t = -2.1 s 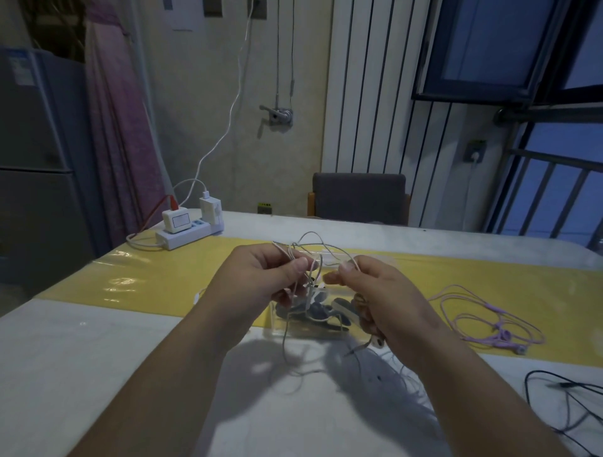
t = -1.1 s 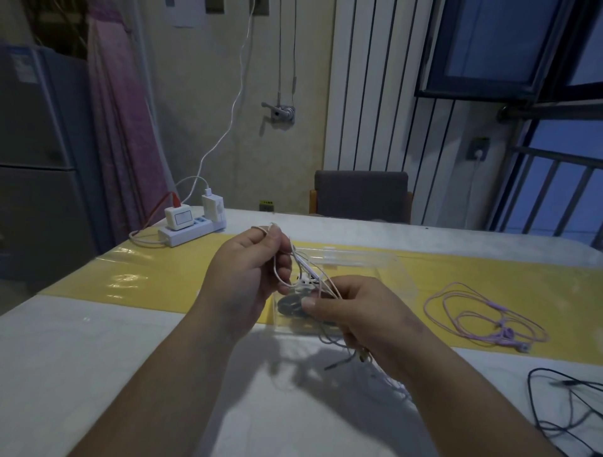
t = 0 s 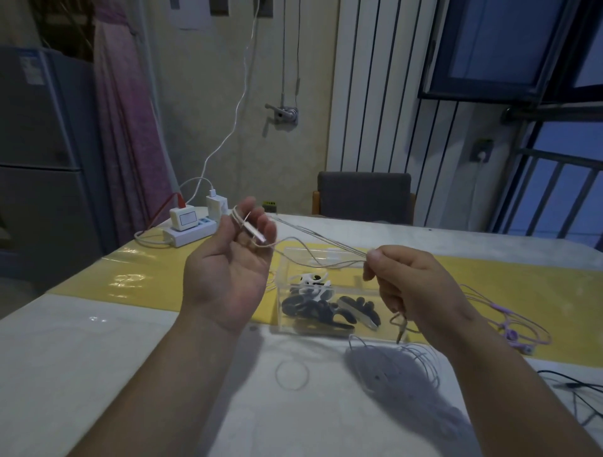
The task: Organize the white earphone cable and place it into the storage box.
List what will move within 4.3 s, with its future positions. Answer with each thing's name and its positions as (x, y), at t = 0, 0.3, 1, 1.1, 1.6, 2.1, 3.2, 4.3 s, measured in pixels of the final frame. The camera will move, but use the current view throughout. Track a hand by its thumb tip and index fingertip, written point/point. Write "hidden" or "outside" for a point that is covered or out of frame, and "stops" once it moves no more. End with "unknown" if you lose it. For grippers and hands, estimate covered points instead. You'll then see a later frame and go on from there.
grey-white wired earphones: (316, 247) (316, 251) (289, 257) (290, 258) (326, 297) (336, 301) (335, 301) (367, 361)
left hand: (235, 215)/(256, 202) (234, 210)/(254, 201) (227, 212)/(229, 201) (217, 210)/(232, 204) (295, 235)/(298, 274) (330, 252)/(315, 292) (301, 289)/(311, 291) (356, 356)/(368, 350)
right hand: (366, 252)/(369, 281) (361, 265)/(359, 285) (345, 277)/(348, 303) (340, 276)/(351, 309) (354, 257)/(351, 263) (347, 261)/(349, 274) (363, 293)/(379, 295) (379, 385)/(370, 350)

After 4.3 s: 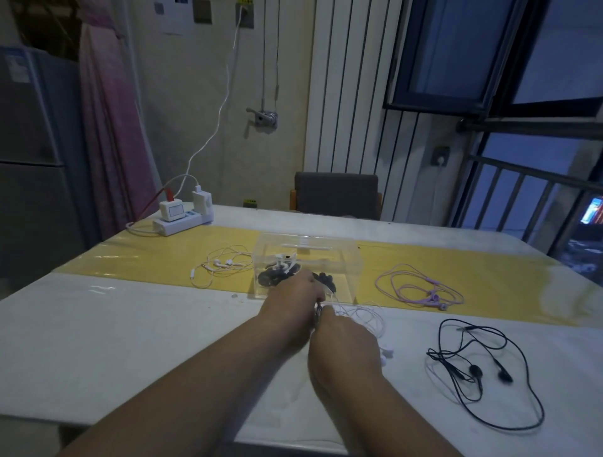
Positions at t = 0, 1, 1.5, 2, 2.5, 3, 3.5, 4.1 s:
white wired earphones: (222, 264) (222, 264) (222, 264) (233, 256) (228, 254) (275, 245) (276, 260) (266, 261)
left hand: (316, 314)/(324, 309) (305, 293)/(315, 293) (244, 253)/(257, 242) (236, 265)/(236, 260) (227, 242)/(230, 248) (266, 226)/(270, 231) (279, 253)/(280, 255) (277, 247)/(274, 253)
right hand: (329, 329)/(325, 307) (336, 287)/(323, 285) (296, 250)/(291, 254) (279, 262)/(278, 265) (291, 255)/(287, 258) (288, 252)/(287, 258) (293, 239)/(291, 247) (290, 255)/(289, 242)

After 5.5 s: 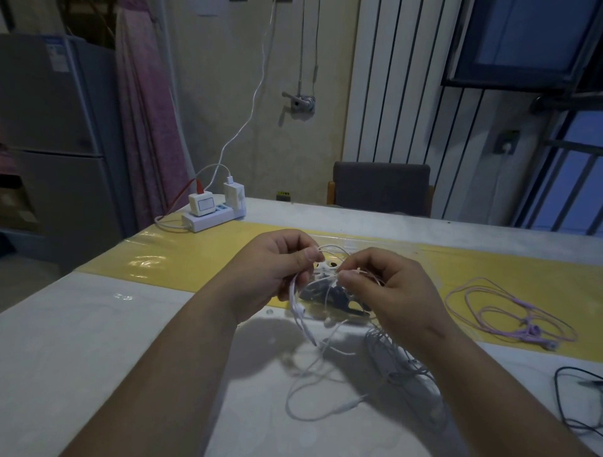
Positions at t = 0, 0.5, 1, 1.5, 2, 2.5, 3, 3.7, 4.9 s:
white wired earphones: (322, 297) (336, 287) (326, 276) (318, 291) (321, 292) (326, 285) (340, 290) (318, 278) (304, 285)
left hand: (320, 252)/(319, 263) (314, 249)/(317, 262) (281, 218)/(288, 232) (304, 227)/(309, 236) (321, 258)/(314, 262) (283, 222)/(295, 227) (332, 276)/(334, 265) (271, 207)/(274, 211) (278, 201)/(287, 225)
right hand: (338, 274)/(339, 277) (360, 248)/(362, 264) (357, 282)/(352, 257) (346, 276)/(346, 258) (349, 275)/(350, 257) (358, 260)/(361, 250) (353, 259)/(364, 246) (387, 244)/(370, 241) (327, 278)/(325, 263)

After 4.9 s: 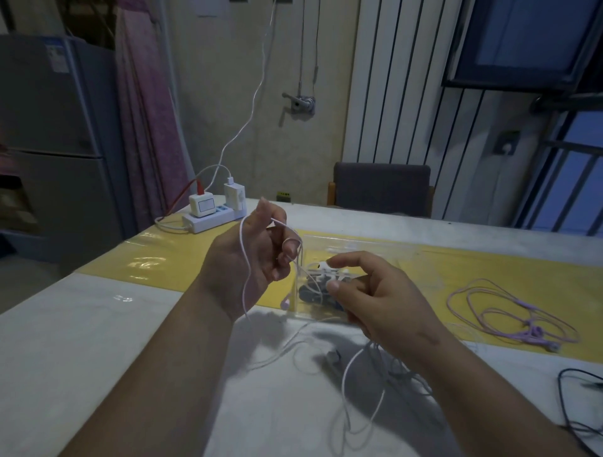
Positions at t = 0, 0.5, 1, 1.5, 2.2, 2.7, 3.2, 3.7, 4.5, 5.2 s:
white wired earphones: (306, 287) (304, 291) (314, 291) (321, 292) (333, 294) (336, 295) (335, 295) (320, 315) (342, 353) (332, 347)
left hand: (280, 203)/(289, 226) (279, 207)/(295, 243) (294, 217)/(300, 249) (286, 205)/(315, 239) (278, 201)/(312, 235) (300, 214)/(327, 267) (301, 217)/(312, 260) (302, 217)/(314, 244) (305, 279)/(301, 292) (307, 243)/(291, 244)
right hand: (329, 279)/(327, 265) (305, 290)/(303, 289) (334, 276)/(335, 287) (353, 255)/(353, 267) (381, 256)/(376, 267) (382, 258)/(382, 269) (376, 267)/(380, 276) (331, 300)/(331, 302) (388, 277)/(370, 265) (386, 303)/(377, 295)

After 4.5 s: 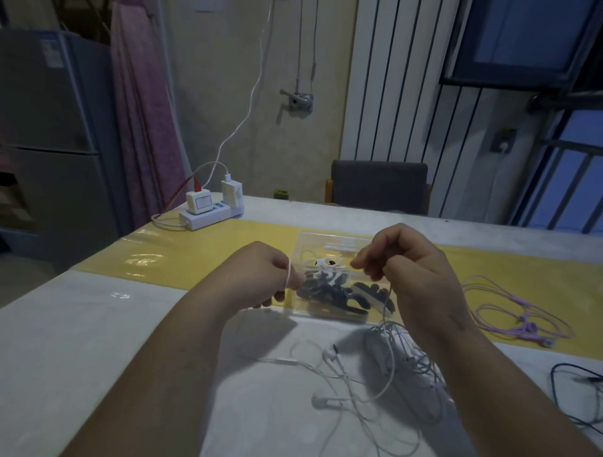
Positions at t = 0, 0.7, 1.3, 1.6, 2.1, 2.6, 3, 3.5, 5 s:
white wired earphones: (339, 349) (329, 342) (330, 333) (314, 285) (324, 276) (357, 303) (356, 300) (346, 270) (338, 267)
left hand: (303, 276)/(299, 288) (304, 239)/(288, 240) (307, 226)/(308, 234) (303, 224)/(311, 227) (254, 209)/(258, 211) (240, 218)/(240, 188) (329, 242)/(322, 255) (237, 199)/(252, 209) (300, 216)/(296, 229)
right hand: (385, 273)/(367, 261) (382, 299)/(373, 290) (366, 275)/(365, 246) (349, 269)/(338, 270) (321, 296)/(326, 294) (350, 253)/(341, 271) (346, 252)/(337, 267) (350, 262)/(346, 283) (346, 255)/(344, 278)

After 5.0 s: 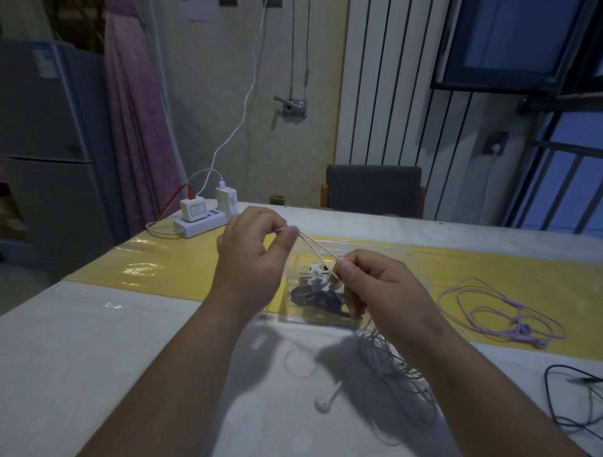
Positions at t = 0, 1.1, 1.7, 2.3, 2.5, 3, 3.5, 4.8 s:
white wired earphones: (330, 273) (336, 283) (331, 280) (335, 280) (332, 281) (307, 251) (316, 247) (318, 250)
left hand: (292, 223)/(288, 236) (321, 272)/(310, 275) (298, 251)/(288, 259) (320, 279)/(330, 259) (334, 278)/(331, 280) (241, 214)/(252, 225) (282, 254)/(284, 208) (302, 229)/(302, 239)
right hand: (338, 262)/(335, 284) (336, 268)/(333, 281) (341, 269)/(339, 283) (347, 260)/(344, 277) (346, 259)/(346, 273) (353, 266)/(363, 281) (355, 251)/(358, 268) (341, 259)/(331, 263)

